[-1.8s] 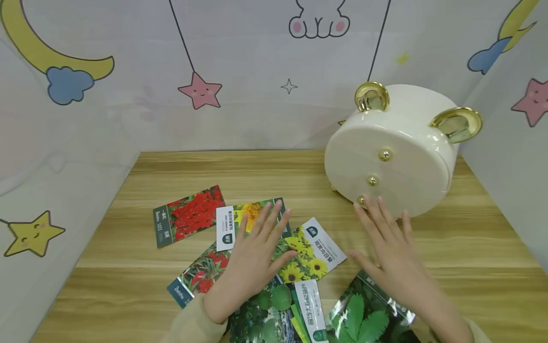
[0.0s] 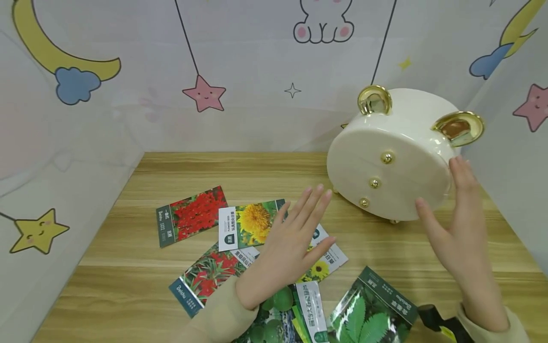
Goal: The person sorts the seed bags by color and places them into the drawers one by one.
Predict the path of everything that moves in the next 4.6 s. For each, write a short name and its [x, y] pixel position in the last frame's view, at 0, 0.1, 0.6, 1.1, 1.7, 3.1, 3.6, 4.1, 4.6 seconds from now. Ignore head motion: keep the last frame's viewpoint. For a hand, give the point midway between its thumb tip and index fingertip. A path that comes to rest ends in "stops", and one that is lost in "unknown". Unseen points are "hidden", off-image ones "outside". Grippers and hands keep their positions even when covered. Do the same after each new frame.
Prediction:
left hand: [326, 216] [328, 214] [338, 201] [342, 185] [356, 171] [383, 161] stops
right hand: [426, 182] [428, 179] [432, 172] [426, 177] [424, 175] [428, 173] stops

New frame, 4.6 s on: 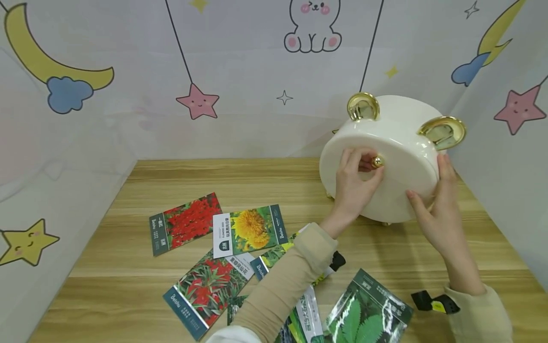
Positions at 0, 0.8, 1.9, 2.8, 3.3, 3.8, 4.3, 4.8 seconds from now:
cream top drawer with gold knob: [382, 158] [382, 160] [379, 165] [377, 169] [375, 173] [373, 177] [371, 180] [371, 183]
left hand: [372, 161] [372, 166] [370, 174] [366, 181] [362, 186] [358, 193] [355, 198] [352, 204]

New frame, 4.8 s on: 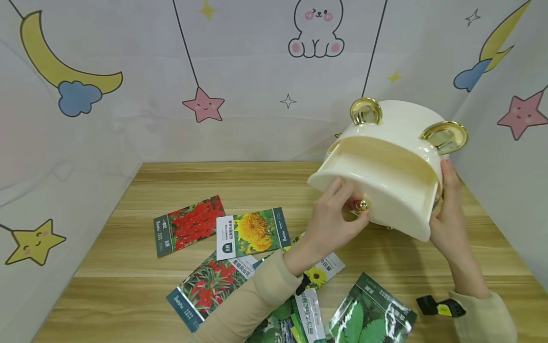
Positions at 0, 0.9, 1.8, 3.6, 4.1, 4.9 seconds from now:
left hand: [355, 207] [351, 213] [352, 215] [322, 270] [314, 299] [303, 332]

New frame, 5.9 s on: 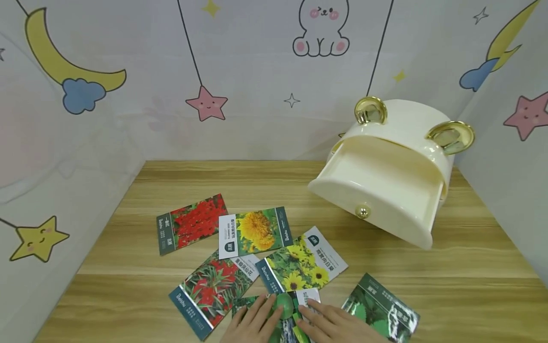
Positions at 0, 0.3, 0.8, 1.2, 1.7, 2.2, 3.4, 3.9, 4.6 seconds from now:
left hand: [284, 338] [284, 338] outside outside [280, 341] [276, 333] [279, 330] [286, 328] [298, 323]
right hand: outside outside outside outside outside [299, 329] [322, 331] [341, 332] [377, 327]

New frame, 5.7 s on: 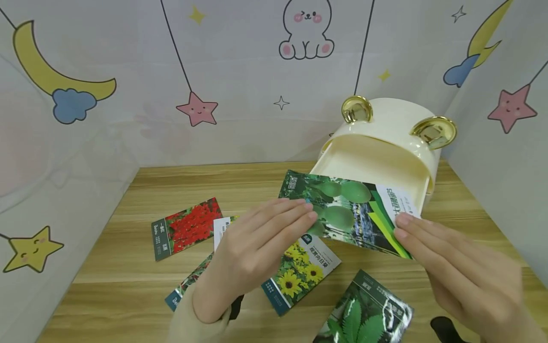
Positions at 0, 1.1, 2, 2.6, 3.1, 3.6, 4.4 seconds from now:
pair of green fruit and vegetable seed packets: [345, 211] [365, 176] [371, 170] [371, 169] [371, 172] stops
left hand: [301, 217] [310, 174] [319, 168] [319, 169] [323, 170] [326, 169] [325, 163]
right hand: [412, 254] [413, 198] [406, 193] [399, 197] [402, 201] [402, 197] [399, 198]

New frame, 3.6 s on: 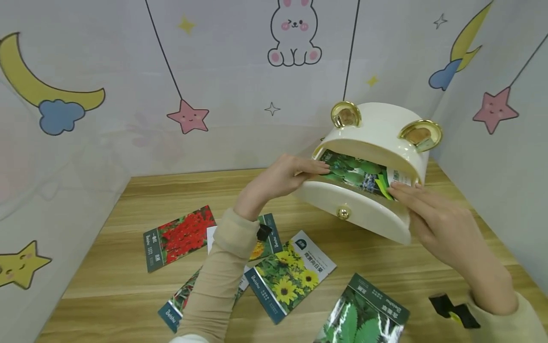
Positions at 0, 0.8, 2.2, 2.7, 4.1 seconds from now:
left hand: [317, 173] [316, 167] [317, 198] [321, 227] [354, 318]
right hand: [392, 199] [388, 200] [394, 218] [391, 231] [382, 284]

